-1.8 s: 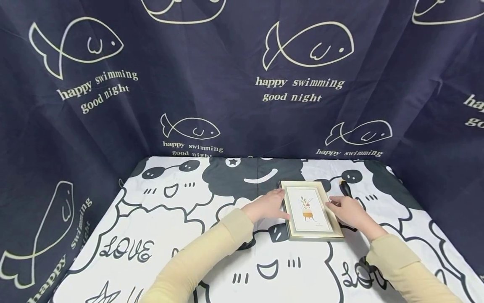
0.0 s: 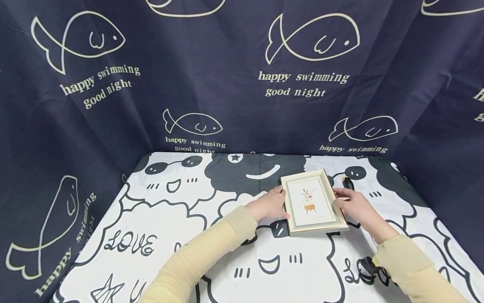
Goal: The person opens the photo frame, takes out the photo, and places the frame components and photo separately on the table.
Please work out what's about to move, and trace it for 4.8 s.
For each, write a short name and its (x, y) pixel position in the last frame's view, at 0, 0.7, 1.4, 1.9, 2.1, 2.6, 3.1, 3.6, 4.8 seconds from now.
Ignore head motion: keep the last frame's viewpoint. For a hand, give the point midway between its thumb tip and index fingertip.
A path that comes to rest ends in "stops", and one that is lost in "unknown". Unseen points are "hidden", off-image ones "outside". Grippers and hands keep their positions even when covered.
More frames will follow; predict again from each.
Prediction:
photo frame: (312, 202) (309, 199) (302, 197) (295, 196) (291, 195) (286, 197) (288, 198) stops
left hand: (292, 203) (295, 195) (307, 168) (309, 167) (305, 162) (295, 155) (293, 158) (294, 157) (293, 151)
right hand: (340, 196) (333, 189) (321, 183) (310, 180) (306, 180) (298, 180) (302, 183) (299, 193) unknown

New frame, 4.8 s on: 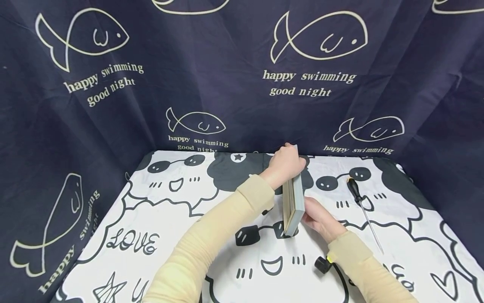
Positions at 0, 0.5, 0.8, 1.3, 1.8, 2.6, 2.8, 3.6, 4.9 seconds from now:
photo frame: (293, 196) (292, 193) (291, 192) (288, 193) (283, 194) (274, 199) (271, 201) (267, 203) (267, 204)
left hand: (297, 151) (294, 152) (290, 155) (282, 162) (272, 167) (259, 174) (256, 174) (251, 180) (249, 185)

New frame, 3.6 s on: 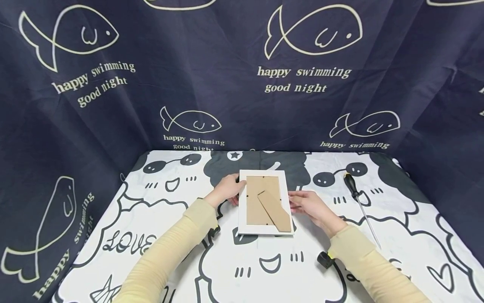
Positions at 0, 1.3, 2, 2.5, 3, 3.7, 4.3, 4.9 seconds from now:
left hand: (248, 178) (246, 183) (243, 202) (245, 215) (247, 226) (247, 223) (247, 224) (243, 221)
right hand: (293, 196) (294, 198) (291, 182) (288, 175) (287, 175) (287, 176) (287, 177) (290, 179)

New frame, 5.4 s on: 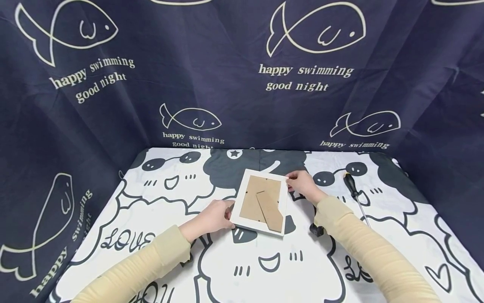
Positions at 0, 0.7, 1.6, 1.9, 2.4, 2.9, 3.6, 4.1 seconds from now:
left hand: (240, 217) (236, 212) (238, 208) (237, 206) (235, 202) (235, 198) (235, 194) (237, 197)
right hand: (291, 179) (297, 184) (306, 190) (306, 192) (307, 196) (309, 199) stops

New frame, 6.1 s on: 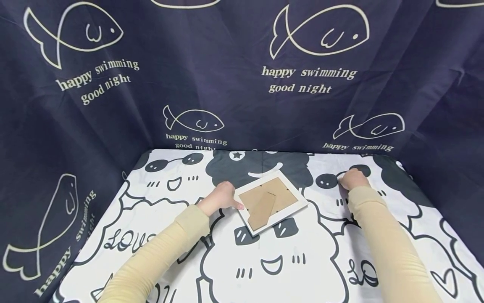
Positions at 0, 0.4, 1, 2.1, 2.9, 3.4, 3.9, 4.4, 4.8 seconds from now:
black and yellow screwdriver: hidden hidden (368, 189) (368, 157) (347, 170) (329, 180) (311, 183) (307, 184) (305, 185)

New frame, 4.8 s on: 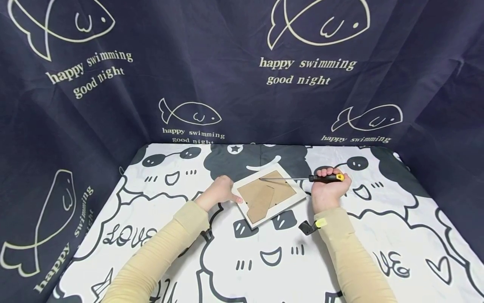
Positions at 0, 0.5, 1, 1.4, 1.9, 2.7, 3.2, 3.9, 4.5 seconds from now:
black and yellow screwdriver: (304, 178) (303, 180) (300, 177) (298, 174) (295, 169) (290, 160) (284, 155) (276, 154) (262, 171)
left hand: (241, 198) (241, 198) (242, 195) (243, 191) stops
right hand: (345, 172) (342, 172) (341, 167) (337, 162) (330, 155) (321, 138) (312, 123) (301, 114) (298, 112)

